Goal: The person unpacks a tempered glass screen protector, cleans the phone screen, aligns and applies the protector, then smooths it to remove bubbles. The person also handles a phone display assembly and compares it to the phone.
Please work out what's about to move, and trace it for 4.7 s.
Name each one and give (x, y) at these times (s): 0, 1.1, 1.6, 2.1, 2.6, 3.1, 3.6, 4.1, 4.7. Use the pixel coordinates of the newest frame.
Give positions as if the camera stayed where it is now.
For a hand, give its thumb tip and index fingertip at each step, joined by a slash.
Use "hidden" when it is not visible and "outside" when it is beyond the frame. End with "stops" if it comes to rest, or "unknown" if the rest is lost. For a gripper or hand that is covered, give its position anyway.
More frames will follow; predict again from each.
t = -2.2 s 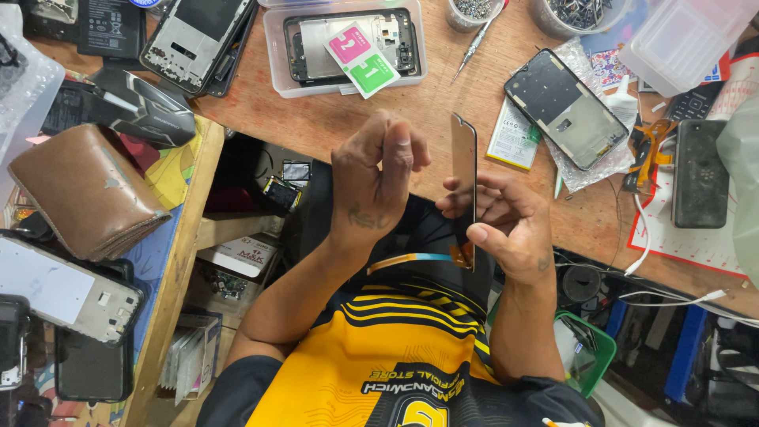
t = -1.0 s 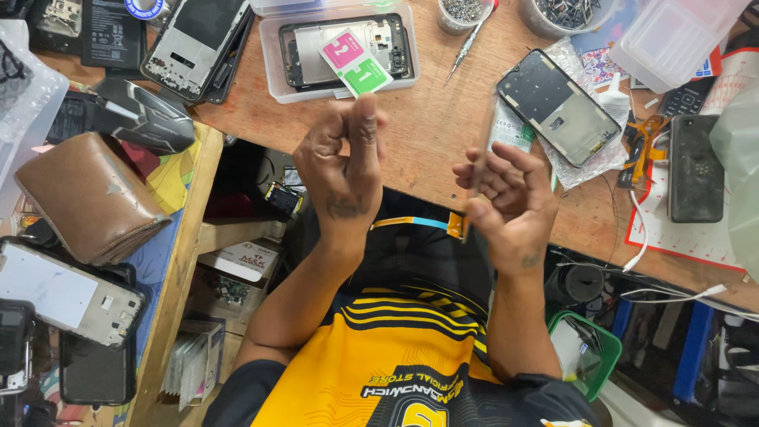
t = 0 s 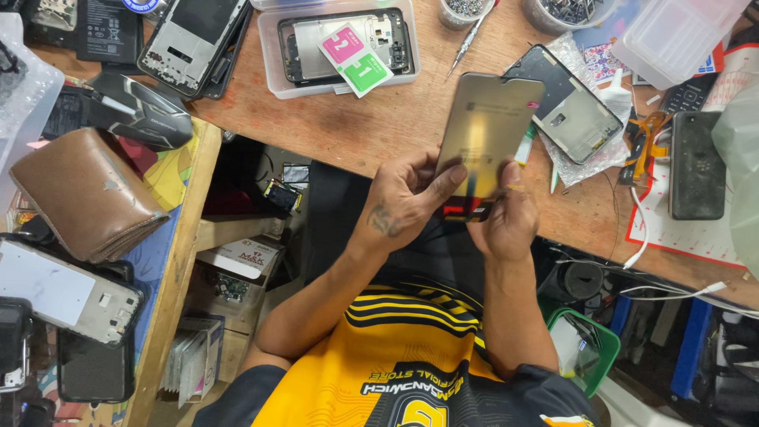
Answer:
phone display assembly with orange flex cable: (486, 142) (465, 131) (466, 134) (455, 121) (441, 112) (444, 108) (480, 130) (478, 159) (453, 171)
small piece of red tape: (467, 210) (443, 195) (444, 196) (442, 184) (442, 180) (573, 235) hidden hidden hidden
small blue adhesive liner: hidden hidden (451, 222) (455, 216) (456, 210) (454, 199) (435, 207) hidden hidden
left hand: (459, 173)/(464, 168) (445, 159)/(451, 147) (445, 162)/(449, 148) (439, 148)/(445, 139) (436, 143)/(435, 136) (434, 140)/(437, 130) (460, 139)/(466, 126) (469, 159)/(482, 139) (458, 162)/(474, 143)
right hand: (518, 168)/(479, 142) (480, 187)/(485, 163) (476, 190)/(481, 167) (464, 180)/(471, 168) (454, 196)/(460, 183) (575, 241)/(587, 227) (672, 361)/(679, 350) (514, 237)/(558, 179) (468, 207)/(476, 125)

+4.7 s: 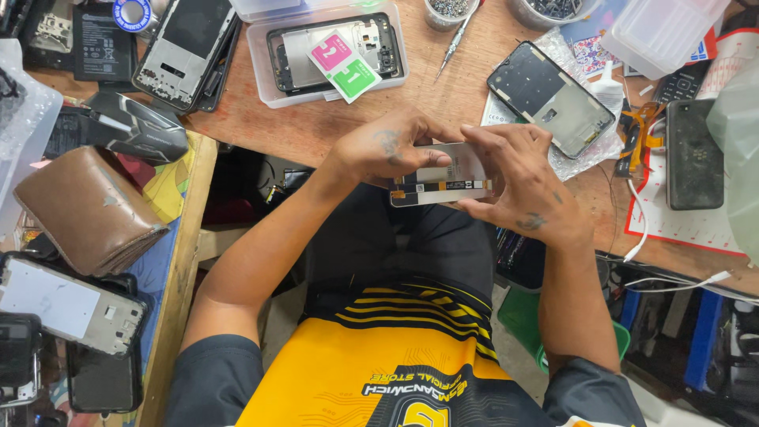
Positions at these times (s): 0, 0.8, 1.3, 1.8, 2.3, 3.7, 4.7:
phone display assembly with orange flex cable: (447, 173) (456, 169) (446, 162) (445, 164) (445, 161) (449, 149) (448, 148)
left hand: (451, 164)/(468, 144) (464, 204)/(473, 152) (390, 143)/(392, 137) (374, 143)/(378, 147) (389, 150)/(386, 149) (409, 155)/(399, 152) (407, 154)/(393, 147)
right hand: (464, 208)/(468, 128) (451, 199)/(477, 130) (451, 198)/(478, 136) (449, 202)/(477, 144) (445, 185)/(466, 159) (416, 167)/(418, 166) (415, 165)/(417, 165)

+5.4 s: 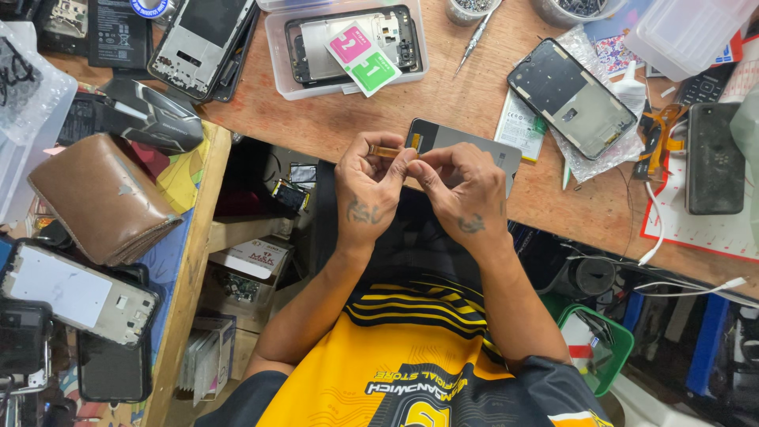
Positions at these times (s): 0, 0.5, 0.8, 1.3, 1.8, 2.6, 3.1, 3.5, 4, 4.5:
phone display assembly with orange flex cable: (463, 145) (464, 144) (464, 142) (462, 144) (473, 161) (463, 157) stops
small blue adhesive liner: hidden hidden (421, 162) (439, 152) hidden hidden hidden hidden hidden hidden
left hand: (411, 151)/(401, 142) (413, 153)/(404, 144) (413, 153)/(403, 142) (395, 143)/(383, 130) (395, 137)/(378, 116) (415, 154)/(404, 126) (414, 159)/(380, 101) (426, 194)/(383, 118) (415, 154)/(444, 153) (411, 156)/(434, 151)
right hand: (409, 165)/(424, 163) (422, 158)/(428, 158) (428, 157)/(435, 160) (453, 149)/(459, 157) (463, 235)/(459, 219) (449, 195)/(476, 116) (451, 206)/(471, 126) (466, 200)/(475, 124) (464, 200)/(478, 119) (453, 193)/(475, 138)

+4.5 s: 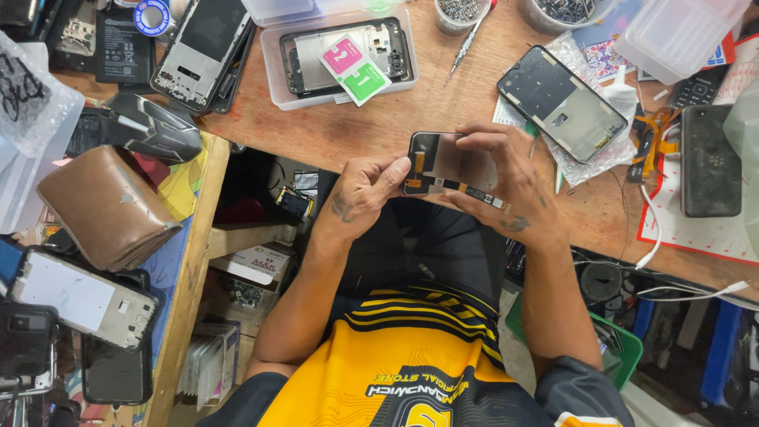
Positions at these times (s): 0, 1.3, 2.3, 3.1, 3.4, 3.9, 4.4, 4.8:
right hand: (444, 197)/(463, 143) (440, 202)/(452, 174) (450, 176)/(453, 177) stops

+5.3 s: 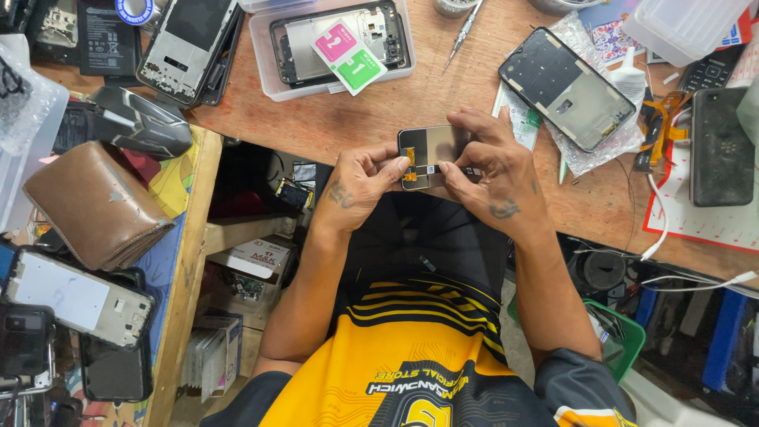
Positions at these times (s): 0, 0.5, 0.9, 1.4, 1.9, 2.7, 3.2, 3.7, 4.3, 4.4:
phone display assembly with orange flex cable: (444, 155) (444, 156) (444, 157) (446, 155) (452, 153) (474, 128) (475, 132) (477, 134) (567, 153) (574, 158)
left hand: (406, 161)/(419, 147) (405, 161)/(419, 149) (416, 172)/(422, 150) (426, 167)/(423, 158) (423, 168)/(418, 153) (436, 170)/(422, 155) (448, 178)/(432, 160) (461, 183)/(453, 166) (503, 106)/(509, 42) (507, 99)/(533, 16)
right hand: (445, 170)/(456, 171) (444, 171)/(457, 170) (444, 172)/(456, 171) (446, 172)/(458, 173) (484, 150)/(496, 143) (469, 166)/(477, 137) (469, 163)/(477, 142) (476, 167)/(471, 143) (591, 178)/(548, 149) (608, 183)/(554, 152)

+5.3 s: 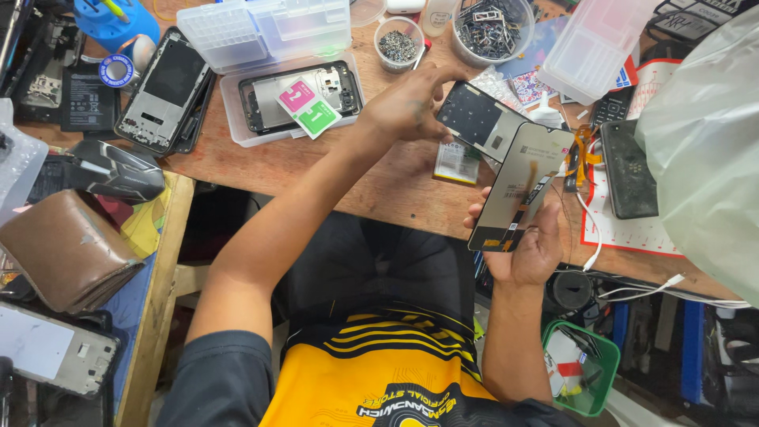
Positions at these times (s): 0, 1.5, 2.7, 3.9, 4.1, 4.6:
phone display assembly with orange flex cable: (521, 187) (434, 158) (389, 154) (381, 156) stops
black and silver phone frame: (489, 126) (301, 160) (320, 158) (330, 161) stops
left hand: (450, 143)/(468, 72) (342, 187)/(328, 98) (370, 195)/(356, 112) (372, 199)/(358, 115) (374, 201)/(360, 116) (384, 208)/(364, 117)
right hand: (562, 206)/(512, 182) (442, 220)/(465, 132) (406, 219)/(419, 126) (400, 224)/(413, 127) stops

